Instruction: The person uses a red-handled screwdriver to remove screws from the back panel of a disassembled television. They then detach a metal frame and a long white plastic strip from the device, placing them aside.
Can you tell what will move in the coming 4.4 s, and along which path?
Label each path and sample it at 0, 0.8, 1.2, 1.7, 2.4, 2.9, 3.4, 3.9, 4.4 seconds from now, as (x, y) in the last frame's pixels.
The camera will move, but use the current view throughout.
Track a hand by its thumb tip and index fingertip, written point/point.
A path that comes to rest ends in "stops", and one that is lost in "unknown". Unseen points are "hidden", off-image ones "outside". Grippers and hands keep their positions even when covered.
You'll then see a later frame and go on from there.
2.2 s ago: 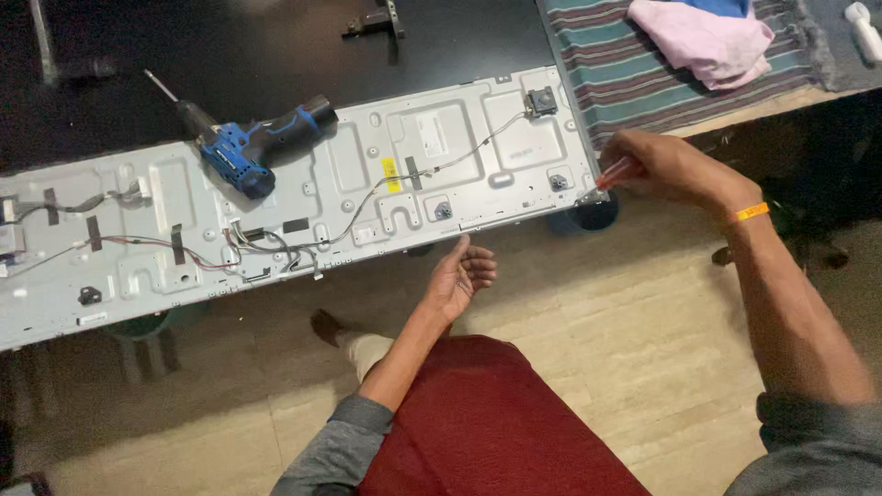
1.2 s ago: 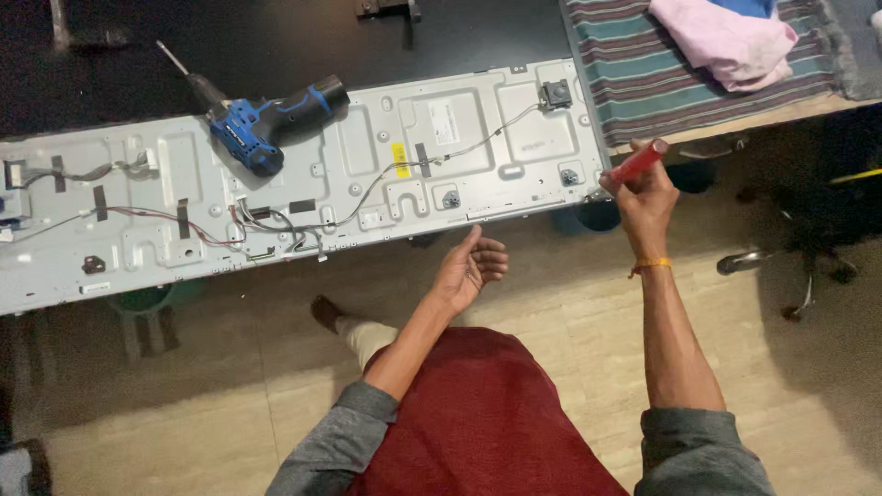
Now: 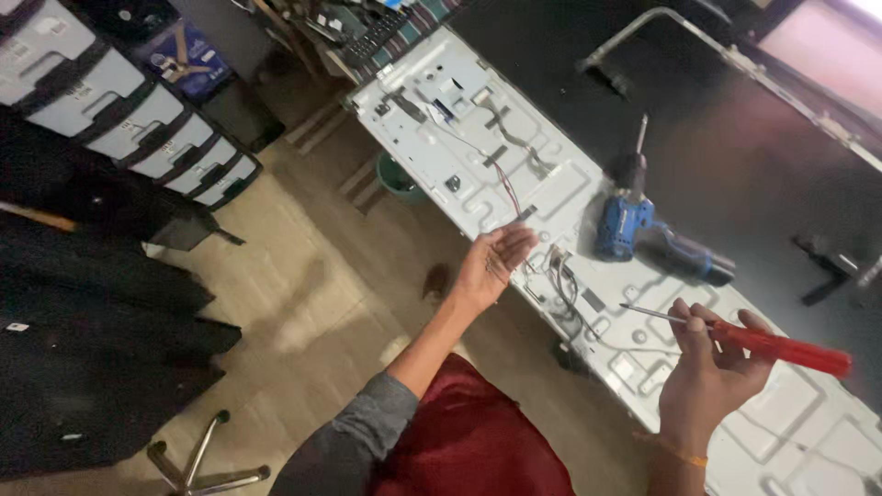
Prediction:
red-handled screwdriver: (739, 338) (530, 134) (552, 109) (564, 120) (545, 125) stops
left hand: (500, 233)/(520, 230) outside outside outside (377, 200)/(365, 200) (409, 177)/(412, 193) (414, 186)/(421, 190) (413, 178)/(416, 186) (410, 175)/(414, 182)
right hand: (693, 323)/(738, 320) (512, 140)/(535, 133) (535, 115)/(560, 113) (555, 125)/(566, 134) (430, 240)/(435, 242) (462, 227)/(464, 242) (459, 229)/(461, 237) (519, 289)/(503, 303) (520, 278)/(516, 287)

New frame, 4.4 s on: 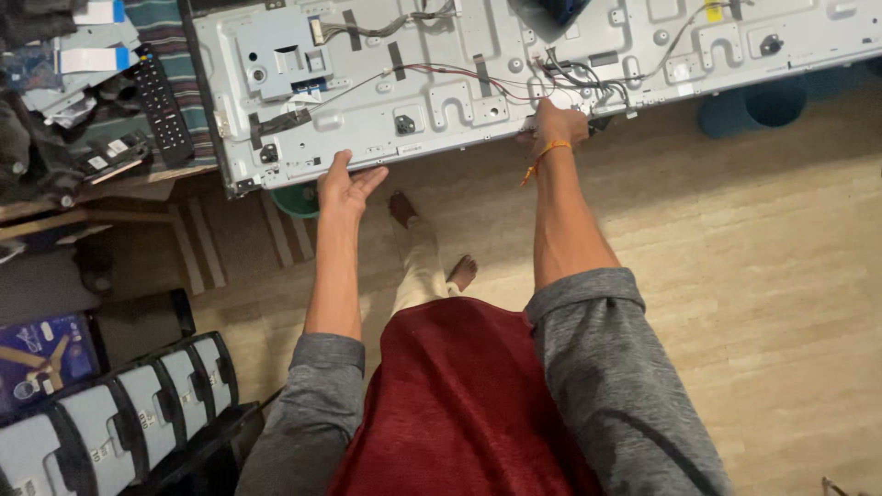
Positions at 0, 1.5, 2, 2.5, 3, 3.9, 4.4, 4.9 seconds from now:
long white metal strip: (427, 149) (422, 144) (432, 156) (423, 161) (422, 174) (293, 306) (52, 132) outside
left hand: (348, 155)/(353, 159) (505, 133)/(508, 119) (505, 129)/(514, 116) (449, 173)/(441, 178) (365, 167)/(360, 171) (198, 343)/(204, 338) (26, 193)/(50, 165) outside
right hand: (539, 100)/(541, 112) (532, 123)/(531, 107) (544, 119)/(543, 108) (544, 120)/(538, 101) (552, 121)/(552, 131) (522, 179)/(518, 181) (528, 200)/(527, 202) (548, 225)/(544, 232)

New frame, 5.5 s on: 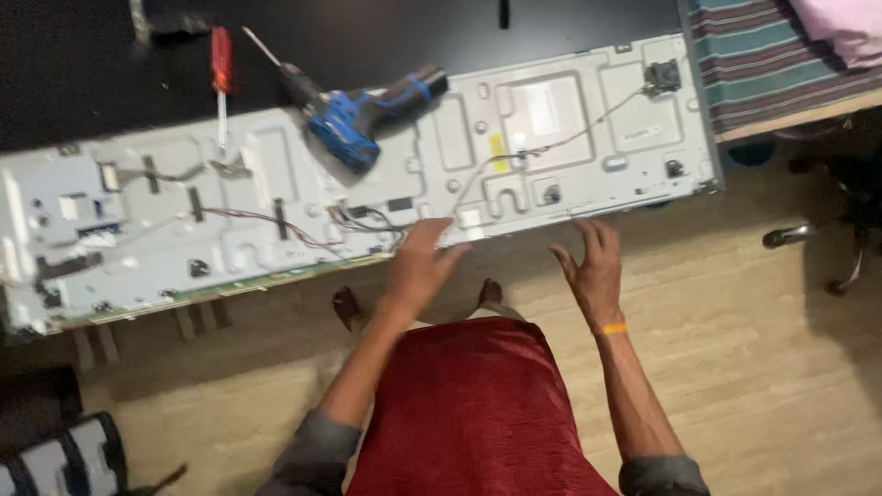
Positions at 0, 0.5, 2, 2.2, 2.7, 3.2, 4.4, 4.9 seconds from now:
long white metal strip: (551, 223) (567, 203) (613, 217) (630, 217) stops
grey-fronted wooden tool drawer: hidden hidden hidden hidden (543, 209) (572, 223) (601, 271) (558, 214)
thin blue tool: hidden hidden hidden hidden hidden hidden (685, 213) (544, 188)
left hand: (455, 246)/(443, 218) (538, 217)/(544, 197) (479, 238)/(469, 218) (486, 242)/(473, 219) (482, 300)/(473, 292) (507, 295)/(482, 271) (512, 353)/(477, 317) (483, 325)/(444, 315)
right hand: (554, 248)/(573, 223) (607, 198)/(612, 185) (549, 224)/(554, 200) (518, 259)/(515, 239) (528, 213)/(531, 198) (571, 264)/(572, 255) (691, 207)/(703, 214) (532, 194)/(531, 191)

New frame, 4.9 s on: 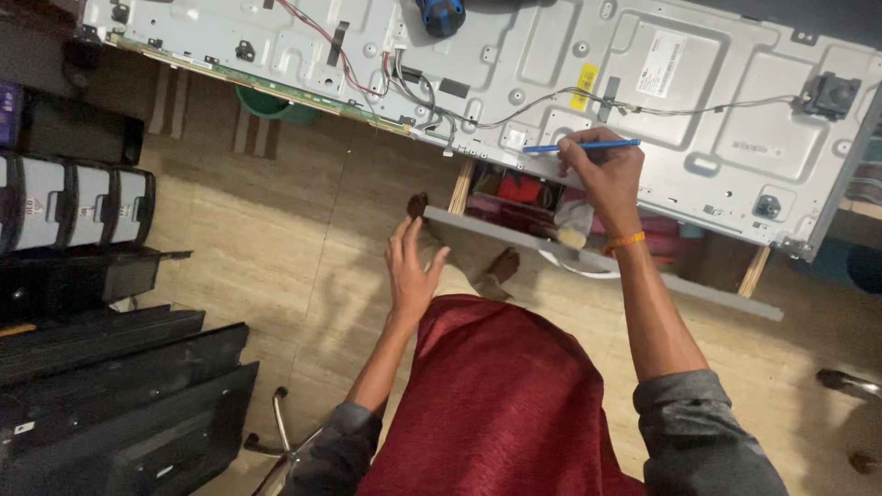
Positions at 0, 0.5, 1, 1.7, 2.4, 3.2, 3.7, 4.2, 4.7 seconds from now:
long white metal strip: (627, 201) (627, 201) (627, 201) (627, 201) (627, 201) (596, 192) (581, 187) (568, 190) (561, 193)
grey-fronted wooden tool drawer: (599, 241) (599, 241) (599, 241) (614, 197) (587, 273) (583, 253) stops
thin blue tool: (579, 146) (569, 140) (706, 189) (798, 308) (678, 256) hidden hidden hidden hidden
left hand: (447, 253)/(418, 221) (429, 252)/(419, 233) (559, 181)/(552, 179) (620, 227)/(602, 215) (540, 338)/(559, 321) (524, 177)/(535, 162) (517, 174)/(524, 167) (487, 170)/(496, 143) (443, 158)/(451, 138)
right hand: (563, 145)/(566, 143) (556, 135)/(560, 141) (702, 176)/(700, 184) (796, 292)/(787, 296) (667, 251)/(668, 253) (628, 203)/(628, 188) (624, 195)/(625, 190) (566, 193)/(576, 164) (498, 169)/(502, 149)

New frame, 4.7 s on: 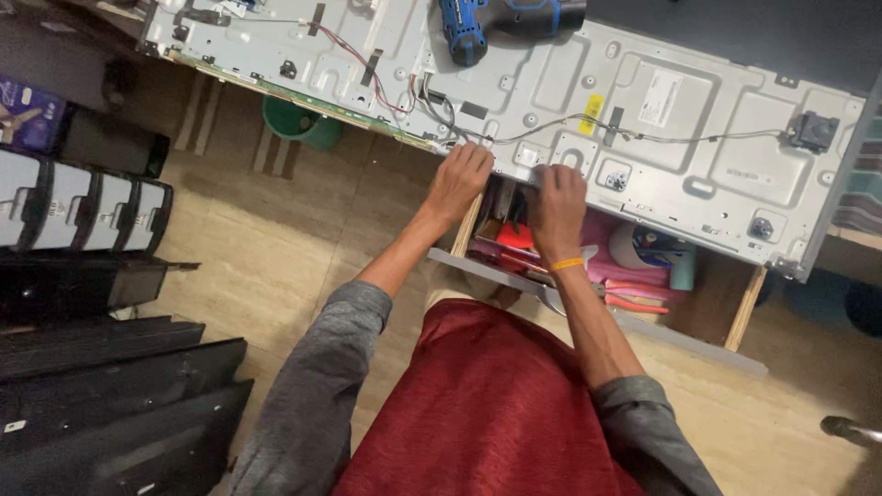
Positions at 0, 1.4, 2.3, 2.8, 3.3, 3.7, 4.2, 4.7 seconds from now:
long white metal strip: (601, 205) (602, 211) (607, 216) (608, 212) (613, 220) (612, 221) (579, 207) (579, 207)
black and grey wire bundle: (448, 118) (448, 118) (448, 118) (448, 118) (448, 118) (448, 118) (455, 128) (473, 107)
left hand: (477, 178)/(487, 160) (474, 177)/(484, 171) (576, 210)/(585, 204) (582, 212)/(593, 206) (584, 212)/(590, 208) (474, 186)/(468, 167) (428, 119)/(416, 117) (432, 167)/(435, 140)
right hand: (528, 191)/(535, 172) (538, 199)/(550, 181) (720, 263)/(734, 247) (714, 259)/(730, 250) (705, 254)/(727, 242) (538, 211)/(547, 198) (503, 131)/(507, 128) (505, 107)/(509, 96)

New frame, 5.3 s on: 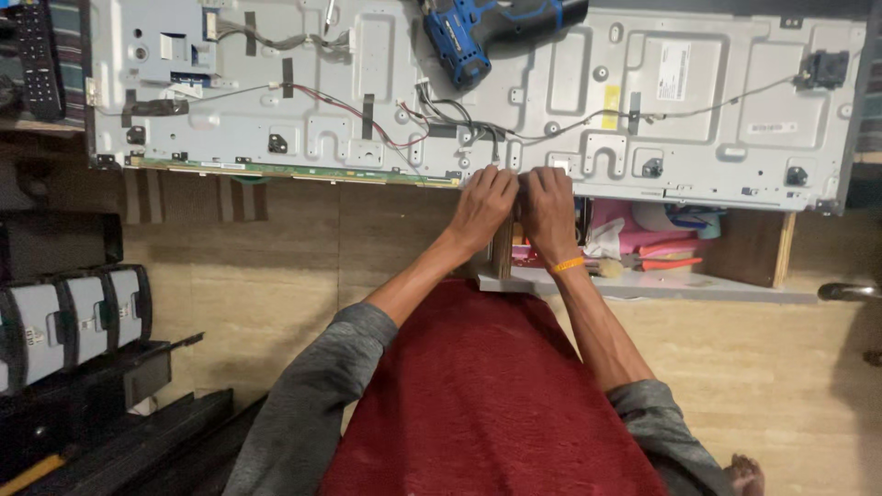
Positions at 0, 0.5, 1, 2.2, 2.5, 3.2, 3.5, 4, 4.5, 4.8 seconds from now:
long white metal strip: (637, 193) (643, 191) (638, 201) (637, 198) (637, 195) (632, 197) (636, 196) (648, 202) (691, 210) (776, 119)
left hand: (506, 198)/(513, 180) (507, 194)/(516, 181) (506, 199)/(517, 188) (482, 188)/(483, 190) (483, 193)/(470, 184) (561, 189)/(556, 187) (560, 189)/(555, 194) (562, 191)/(543, 200) (542, 197)/(549, 195) (524, 197)/(521, 194)
right hand: (525, 195)/(524, 180) (532, 196)/(529, 178) (557, 214)/(577, 200) (616, 186)/(622, 197) (630, 187)/(625, 204) (723, 195)/(716, 209) (734, 190)/(727, 203) (737, 196)/(745, 200) (809, 222)/(795, 218) (881, 224)/(857, 229)

